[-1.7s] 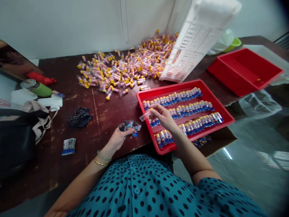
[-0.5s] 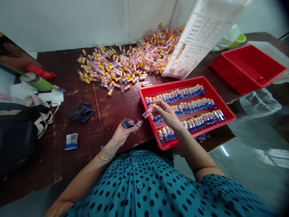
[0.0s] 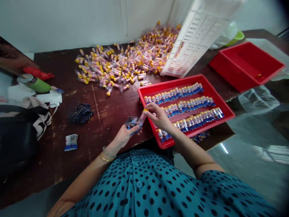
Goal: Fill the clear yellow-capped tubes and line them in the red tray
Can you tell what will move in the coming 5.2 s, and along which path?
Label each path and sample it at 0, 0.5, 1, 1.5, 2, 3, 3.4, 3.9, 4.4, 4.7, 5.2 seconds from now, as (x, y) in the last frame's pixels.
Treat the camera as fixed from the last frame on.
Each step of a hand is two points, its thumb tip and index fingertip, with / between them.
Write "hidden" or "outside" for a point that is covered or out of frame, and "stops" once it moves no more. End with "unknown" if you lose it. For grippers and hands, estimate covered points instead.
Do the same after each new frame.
stack of blue label sleeves: (132, 124) (133, 123) (130, 121) (127, 122) (121, 121) (118, 124) (120, 126) (117, 124) (121, 127) (118, 125) (117, 126)
clear yellow-capped tube: (142, 118) (140, 123) (156, 106) (149, 102) (146, 100) hidden hidden hidden hidden hidden hidden
clear yellow-capped tube: hidden hidden hidden hidden hidden (124, 116) (127, 120) (133, 113) (130, 120) (131, 114) (132, 113)
left hand: (140, 126)/(139, 124) (139, 124)/(140, 121) (135, 119)/(138, 120) (132, 119)/(134, 121) (125, 117)/(127, 118) (124, 121)/(126, 120) (128, 124)/(128, 122) (128, 125)/(125, 123) (127, 125)/(127, 125) (126, 124)/(125, 124) (127, 127)/(123, 125)
right hand: (145, 113)/(144, 111) (141, 124)/(141, 120) (157, 104)/(157, 101) (149, 100)/(150, 100) (143, 97)/(144, 95) (124, 119)/(124, 120) (127, 121)/(129, 122) (133, 116)/(132, 116) (130, 121)/(131, 122) (134, 113)/(132, 112) (137, 106)/(136, 105)

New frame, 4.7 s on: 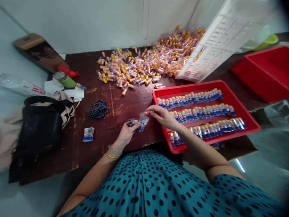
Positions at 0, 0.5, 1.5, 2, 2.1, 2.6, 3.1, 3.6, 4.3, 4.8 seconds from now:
stack of blue label sleeves: (133, 123) (132, 123) (144, 122) (142, 122) (138, 123) (127, 119) (131, 118) (132, 121) (142, 123) (143, 123)
clear yellow-capped tube: (146, 113) (148, 113) (161, 114) (161, 101) hidden hidden hidden hidden hidden hidden
clear yellow-capped tube: (159, 85) (159, 85) (159, 85) (159, 85) (159, 85) (155, 79) (141, 114) (151, 107) (149, 121) (150, 123)
left hand: (141, 123)/(139, 123) (141, 126)/(137, 124) (151, 120)/(152, 119) (148, 120)/(148, 121) (146, 120)/(145, 121) (132, 116)/(132, 118) (137, 117)/(136, 117) (142, 122)/(139, 122) (149, 124)/(148, 122) (151, 124)/(150, 122)
right hand: (150, 113)/(147, 112) (155, 107)/(153, 106) (165, 108)/(165, 106) (160, 95)/(160, 93) (159, 90)/(159, 89) (151, 83)/(151, 81) (140, 114)/(141, 116) (157, 103)/(154, 101) (150, 121)/(150, 117) (151, 123)/(150, 120)

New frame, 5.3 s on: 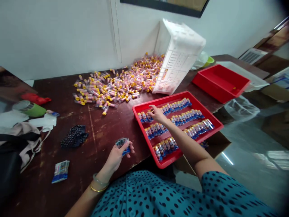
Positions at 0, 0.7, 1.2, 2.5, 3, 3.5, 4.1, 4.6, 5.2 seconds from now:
stack of blue label sleeves: (123, 146) (94, 153) (108, 146) (114, 149) (114, 150) (122, 149) (124, 148) (122, 148) (117, 151)
clear yellow-capped tube: (105, 110) (103, 113) (118, 139) (128, 130) (126, 138) (129, 144) (130, 148) (159, 111) hidden
left hand: (130, 142)/(131, 143) (102, 147)/(104, 148) (116, 144)/(115, 141) (123, 151)/(121, 151) (124, 156)/(120, 153) (129, 148)/(129, 145) (132, 148)/(131, 144) (128, 145)/(129, 142) (122, 147)/(124, 147)
right hand: (149, 112)/(149, 107) (105, 118)/(101, 116) (117, 142)/(118, 143) (129, 131)/(129, 134) (129, 133)/(129, 131) (130, 146)/(130, 141) (132, 148)/(131, 145) (156, 108)/(156, 110) (111, 106)/(108, 103)

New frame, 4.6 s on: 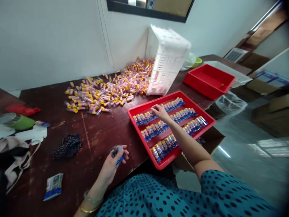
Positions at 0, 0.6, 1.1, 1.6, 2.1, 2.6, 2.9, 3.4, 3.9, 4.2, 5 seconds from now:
stack of blue label sleeves: (118, 154) (114, 157) (92, 158) (110, 169) (112, 176) (117, 172) (123, 166) (124, 162) (128, 157) (129, 155) (122, 154)
clear yellow-capped tube: hidden (106, 110) (105, 146) (126, 141) (127, 158) (132, 154) (139, 146) (138, 148) (136, 155) (136, 154) (147, 115)
left hand: (124, 150)/(126, 147) (118, 153)/(120, 152) (100, 153)/(100, 151) (120, 166)/(117, 166) (128, 175)/(122, 177) (132, 173)/(127, 173) (137, 168)/(131, 169) (137, 165)/(131, 166) (136, 155)/(136, 154) (136, 153)/(135, 151) (128, 148)/(129, 150)
right hand: (150, 109)/(150, 111) (105, 112)/(101, 108) (99, 152)/(103, 150) (123, 147)/(120, 143) (131, 154)/(126, 145) (135, 148)/(131, 141) (141, 141)/(138, 136) (139, 144)/(138, 139) (137, 155)/(136, 150) (137, 154)/(136, 150) (143, 110)/(143, 106)

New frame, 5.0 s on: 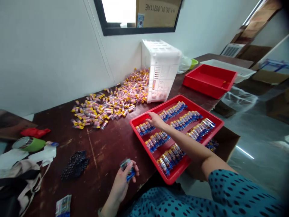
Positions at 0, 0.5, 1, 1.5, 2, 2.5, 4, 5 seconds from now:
stack of blue label sleeves: (128, 169) (107, 178) (99, 173) (118, 169) (117, 170) (121, 170) (126, 168) (117, 175)
clear yellow-capped tube: hidden (123, 114) (108, 164) (125, 160) (129, 150) (132, 156) (133, 166) hidden
left hand: (134, 162)/(135, 164) (111, 171)/(116, 170) (110, 165)/(107, 165) (126, 167)/(126, 167) (130, 169)/(126, 170) (133, 170)/(131, 168) (134, 166)/(134, 162) (123, 168)/(125, 170)
right hand: (146, 119)/(145, 115) (123, 115)/(120, 115) (110, 163)/(111, 162) (124, 160)/(125, 161) (133, 142)/(131, 140) (132, 149)/(131, 147) (135, 164)/(134, 163) (126, 117)/(124, 116)

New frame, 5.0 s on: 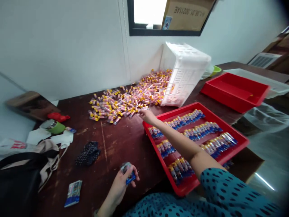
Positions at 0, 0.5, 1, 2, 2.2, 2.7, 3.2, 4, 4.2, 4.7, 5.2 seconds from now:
stack of blue label sleeves: (128, 172) (105, 170) (122, 166) (122, 172) (123, 173) (131, 171) (137, 169) (130, 169) (129, 168) (122, 169) (117, 166)
clear yellow-capped tube: (117, 121) (119, 129) (132, 152) (140, 144) (140, 148) (140, 160) (144, 169) (171, 124) hidden hidden hidden
clear yellow-capped tube: hidden (146, 109) (146, 109) (146, 109) (146, 109) (146, 109) (146, 109) (146, 109) (146, 109) (141, 110) (136, 149)
left hand: (135, 166)/(136, 169) (113, 164)/(114, 164) (130, 165)/(129, 161) (134, 174)/(129, 172) (136, 177)/(130, 175) (140, 174)/(139, 170) (146, 172)/(143, 166) (138, 168)/(137, 164) (137, 166)/(136, 162) (127, 165)/(129, 163) (123, 161)/(125, 159)
right hand: (140, 116)/(138, 115) (121, 130)/(119, 130) (128, 157)/(130, 158) (140, 145)/(139, 146) (143, 143)/(141, 139) (141, 159)/(140, 155) (145, 169)/(143, 164) (171, 120)/(171, 115) (161, 115)/(160, 112) (136, 112)/(137, 111) (137, 157)/(136, 152)

